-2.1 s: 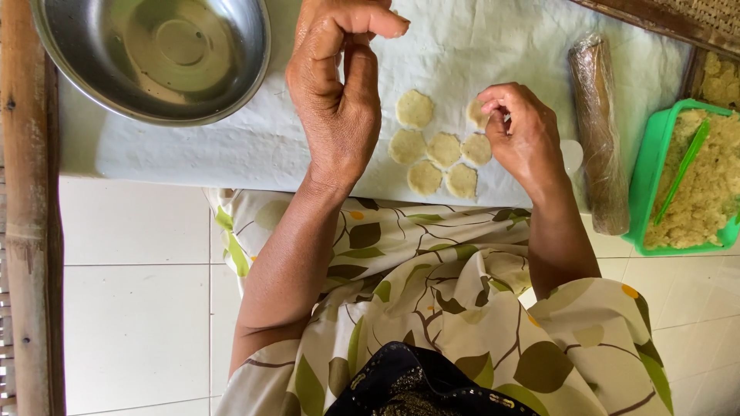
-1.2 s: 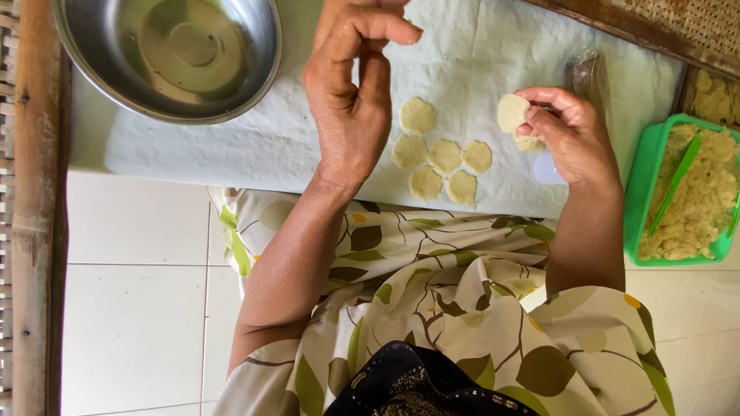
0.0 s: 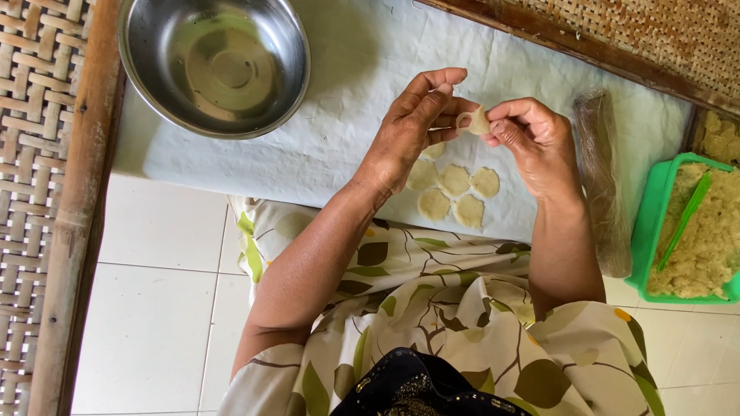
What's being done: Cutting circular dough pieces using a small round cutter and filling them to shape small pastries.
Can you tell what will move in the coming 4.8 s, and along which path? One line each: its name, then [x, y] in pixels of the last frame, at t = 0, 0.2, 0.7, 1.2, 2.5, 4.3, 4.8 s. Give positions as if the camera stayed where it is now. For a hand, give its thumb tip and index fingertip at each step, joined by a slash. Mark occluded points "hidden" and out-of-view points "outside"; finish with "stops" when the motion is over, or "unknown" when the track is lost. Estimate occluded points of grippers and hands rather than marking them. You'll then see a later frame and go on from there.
flat round dough piece: [474, 120] [472, 113] [475, 119] [490, 117] [500, 130] hidden hidden
left hand: [445, 89]/[464, 77] [437, 86]/[458, 72] [445, 87]/[468, 83] [440, 88]/[471, 79] [469, 138]/[484, 106] [410, 58]/[416, 19] [410, 55]/[416, 16]
right hand: [492, 127]/[493, 119] [499, 121]/[491, 108] [506, 100]/[481, 79] [509, 129]/[504, 101] [527, 135]/[522, 106] unknown

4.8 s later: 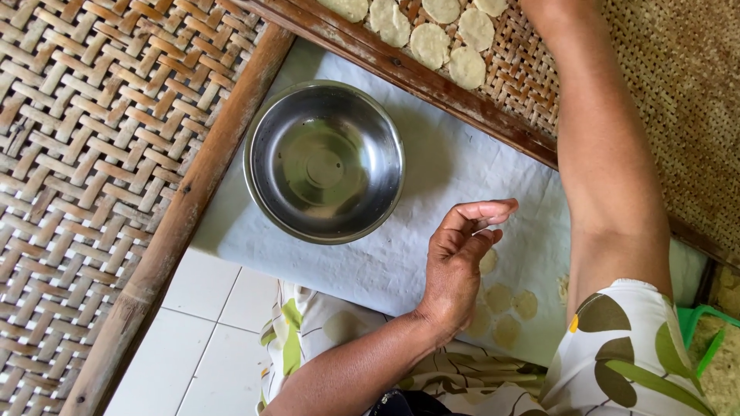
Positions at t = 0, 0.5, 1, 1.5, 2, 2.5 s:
left hand: [492, 236]/[506, 210] [508, 228]/[498, 213] [496, 249]/[527, 230] [482, 242]/[508, 229] [480, 247]/[505, 234] [490, 247]/[509, 247]

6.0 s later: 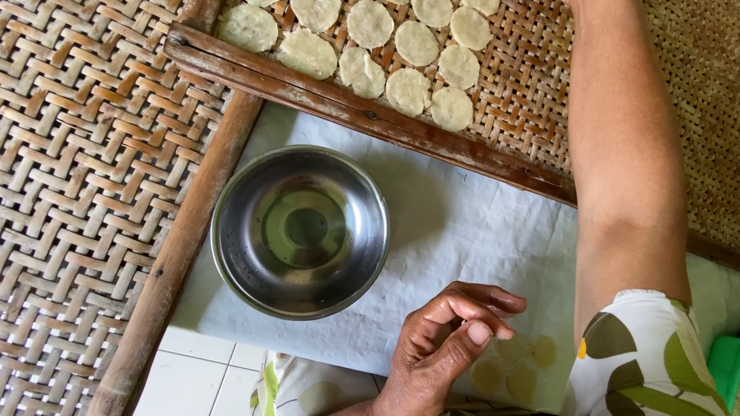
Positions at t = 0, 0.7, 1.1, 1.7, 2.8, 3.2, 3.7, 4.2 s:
flat round dough piece: [542, 351] [542, 351] [542, 351] [531, 351] [554, 342] [546, 347] [535, 324] [544, 235]
left hand: [483, 329]/[489, 339] [502, 339]/[496, 324] [541, 362]/[536, 364] [500, 372]/[527, 350] [502, 361]/[529, 343] [514, 319]/[530, 286] [500, 302]/[517, 279] [494, 310]/[502, 259]

